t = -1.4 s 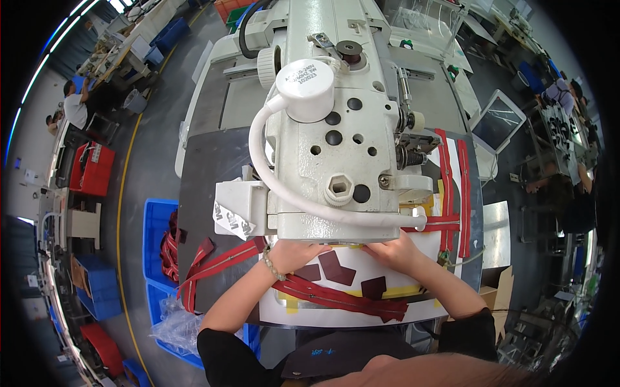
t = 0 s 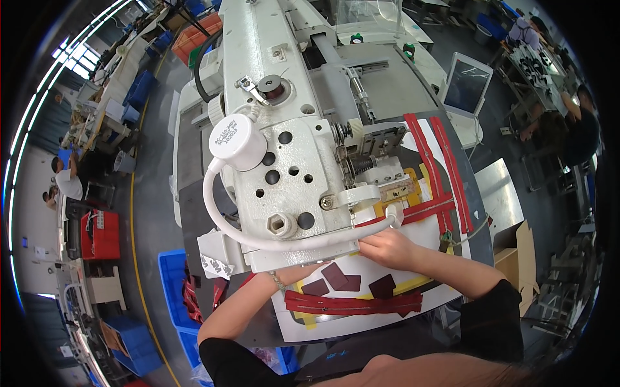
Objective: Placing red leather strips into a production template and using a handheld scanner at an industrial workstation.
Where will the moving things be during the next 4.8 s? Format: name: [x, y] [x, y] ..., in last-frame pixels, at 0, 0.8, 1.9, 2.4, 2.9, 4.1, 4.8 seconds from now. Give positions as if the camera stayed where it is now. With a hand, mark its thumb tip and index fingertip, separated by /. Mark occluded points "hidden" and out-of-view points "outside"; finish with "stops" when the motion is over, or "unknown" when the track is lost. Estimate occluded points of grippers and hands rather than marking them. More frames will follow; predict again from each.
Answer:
red zipper strip: [412, 214] [396, 215] [403, 215] [406, 213] [404, 214] [410, 206] [401, 212]
left hand: [326, 260]/[334, 241] [328, 257]/[324, 237] [325, 256]/[330, 239] [323, 257]/[329, 239] [322, 258]/[329, 241] [314, 247]/[313, 225] [327, 257]/[312, 241]
right hand: [366, 251]/[356, 243] [357, 250]/[345, 236] [354, 252]/[345, 237] [354, 251]/[344, 236] [353, 252]/[343, 236] [356, 246]/[352, 240] [356, 249]/[353, 243]

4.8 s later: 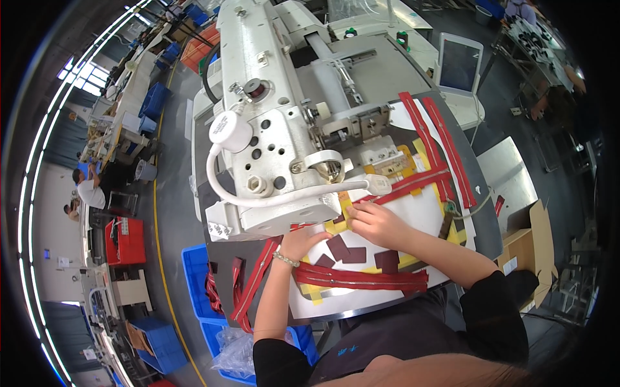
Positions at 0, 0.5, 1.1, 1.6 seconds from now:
red zipper strip: [399, 190] [400, 189] [402, 195] [406, 203]
right hand: [359, 228]/[355, 222] [350, 190]/[353, 169] [352, 211]/[357, 203] [346, 210]/[352, 211]

